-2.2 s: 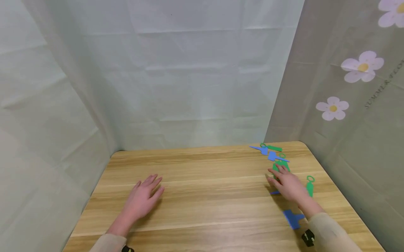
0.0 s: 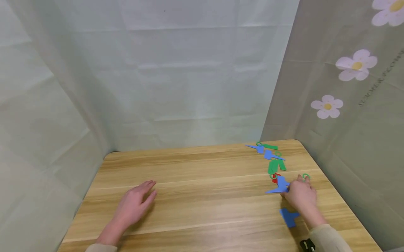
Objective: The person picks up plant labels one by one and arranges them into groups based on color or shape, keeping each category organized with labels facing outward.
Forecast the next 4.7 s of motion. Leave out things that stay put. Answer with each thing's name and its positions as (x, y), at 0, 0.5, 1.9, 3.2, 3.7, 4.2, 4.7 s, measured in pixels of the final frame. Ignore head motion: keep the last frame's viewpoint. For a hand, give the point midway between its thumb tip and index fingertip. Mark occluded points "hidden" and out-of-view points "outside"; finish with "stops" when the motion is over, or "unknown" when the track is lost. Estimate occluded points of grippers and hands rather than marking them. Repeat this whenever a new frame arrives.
blue T-shaped plant label: (280, 190) (280, 190) (254, 169) (170, 177) (163, 178) stops
right hand: (279, 194) (279, 194) (254, 177) (170, 171) (162, 171) stops

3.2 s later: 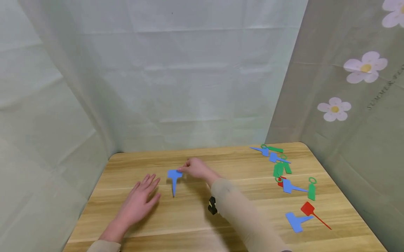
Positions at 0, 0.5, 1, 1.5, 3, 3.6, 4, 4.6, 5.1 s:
left hand: (153, 187) (154, 186) (156, 188) (157, 190) (160, 185) stops
right hand: (174, 172) (166, 173) (166, 175) (166, 175) (186, 167) (198, 166) (206, 166) (207, 169) (211, 169)

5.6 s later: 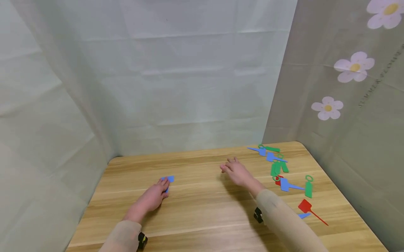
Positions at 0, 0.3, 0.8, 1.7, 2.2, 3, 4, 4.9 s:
right hand: (215, 170) (223, 173) (240, 176) (273, 180) (278, 183) stops

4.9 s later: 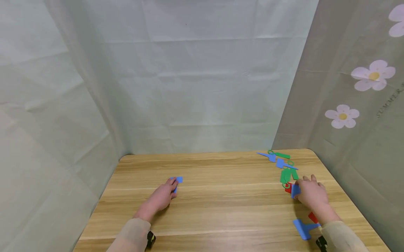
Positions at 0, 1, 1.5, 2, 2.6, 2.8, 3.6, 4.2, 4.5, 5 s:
blue T-shaped plant label: (296, 191) (299, 194) (278, 186) (253, 183) (226, 182) (218, 182) (202, 180) (189, 181) stops
right hand: (290, 193) (294, 190) (273, 181) (249, 178) (224, 177) (217, 177) (200, 174) (190, 178) stops

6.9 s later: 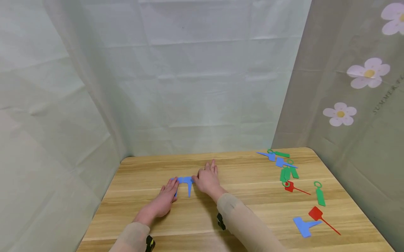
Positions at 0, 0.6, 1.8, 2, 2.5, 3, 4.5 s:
left hand: (170, 190) (180, 184) (185, 188) stops
right hand: (188, 179) (195, 174) (209, 177) (214, 178) (246, 188) (277, 212) (295, 227)

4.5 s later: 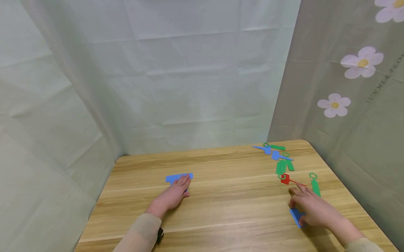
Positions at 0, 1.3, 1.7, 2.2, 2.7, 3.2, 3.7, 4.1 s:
blue T-shaped plant label: (296, 217) (297, 217) (298, 216) (297, 215) (294, 205) (279, 195) (260, 190) (242, 188)
right hand: (291, 219) (294, 218) (294, 219) (293, 219) (287, 210) (274, 198) (255, 190) (238, 187)

